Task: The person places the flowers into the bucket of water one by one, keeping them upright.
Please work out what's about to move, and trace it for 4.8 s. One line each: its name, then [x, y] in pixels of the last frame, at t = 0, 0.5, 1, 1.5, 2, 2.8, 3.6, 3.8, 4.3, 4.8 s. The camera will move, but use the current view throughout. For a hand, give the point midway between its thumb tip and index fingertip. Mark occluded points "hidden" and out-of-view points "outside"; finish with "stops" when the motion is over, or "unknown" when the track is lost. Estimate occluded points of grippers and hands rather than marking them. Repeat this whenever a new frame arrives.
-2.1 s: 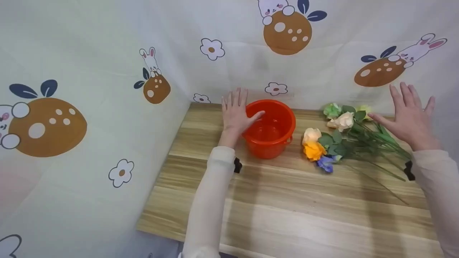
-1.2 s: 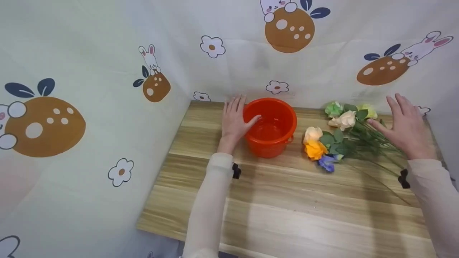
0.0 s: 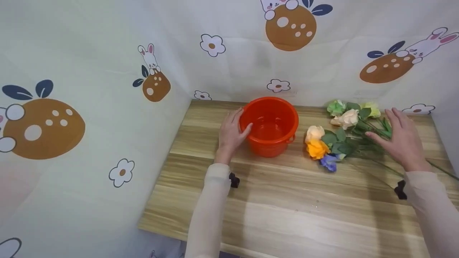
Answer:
right hand: [375, 123] [373, 129] [371, 135] [367, 141] [363, 147] [359, 154] [355, 159] [353, 161] [351, 165] [351, 168]

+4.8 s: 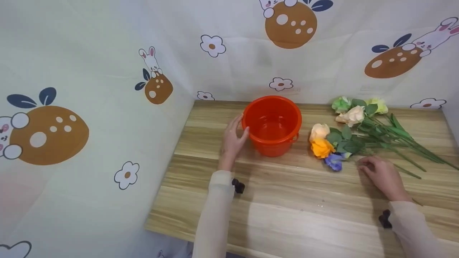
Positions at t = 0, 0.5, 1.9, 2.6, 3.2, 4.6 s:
blue iris flower: [334, 162] [337, 157] [342, 125] [336, 106] [320, 91] [268, 62]
right hand: [358, 167] [359, 165] [359, 138] [350, 121] [331, 109] [274, 84]

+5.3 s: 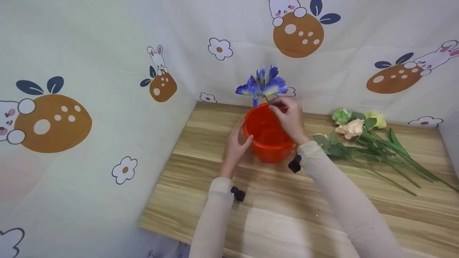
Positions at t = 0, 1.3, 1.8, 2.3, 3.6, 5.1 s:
blue iris flower: [262, 87] [261, 98] stops
peach rose: hidden hidden [321, 136] [321, 136] [321, 138] [325, 123]
right hand: [267, 106] [269, 117] [309, 111] [353, 140] [347, 160] [352, 141]

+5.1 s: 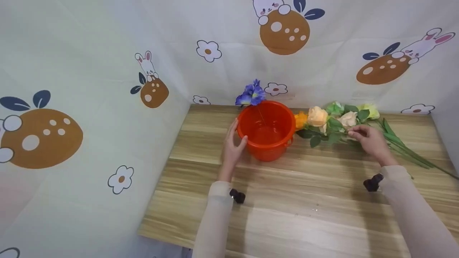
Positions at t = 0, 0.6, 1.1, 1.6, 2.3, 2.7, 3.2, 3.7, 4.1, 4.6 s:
peach rose: [318, 118] [319, 96] [316, 81] [309, 66] [290, 51] [278, 39] [260, 35] [253, 51] [252, 70] [249, 87]
right hand: [346, 133] [342, 122] [335, 113] [325, 101] [305, 88] [293, 79] [278, 73] [269, 85] [266, 101] [263, 115]

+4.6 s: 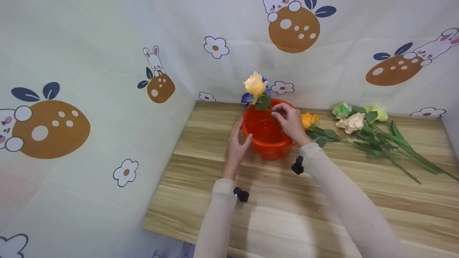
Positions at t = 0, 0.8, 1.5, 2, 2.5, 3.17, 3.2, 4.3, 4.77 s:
peach rose: [255, 85] [255, 81] [250, 80] [235, 87] stops
orange rose: [309, 120] [309, 120] [309, 120] [309, 120] [309, 120] [309, 120] [309, 120] [305, 131] [307, 116]
right hand: [269, 113] [270, 114] [269, 115] [276, 112] [311, 114] [347, 136] [347, 137] [348, 148] [350, 142]

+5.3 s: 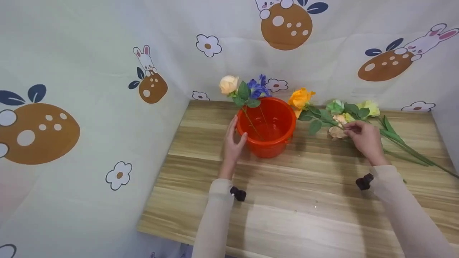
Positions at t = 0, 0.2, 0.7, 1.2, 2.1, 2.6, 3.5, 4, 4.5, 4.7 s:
orange rose: [301, 99] [302, 92] [298, 82] [291, 75] [274, 61] [261, 53] [233, 36] [237, 52] [245, 65] [245, 69]
right hand: [342, 130] [342, 126] [337, 119] [329, 113] [312, 103] [297, 97] [267, 87] [264, 100] [267, 111] [267, 114]

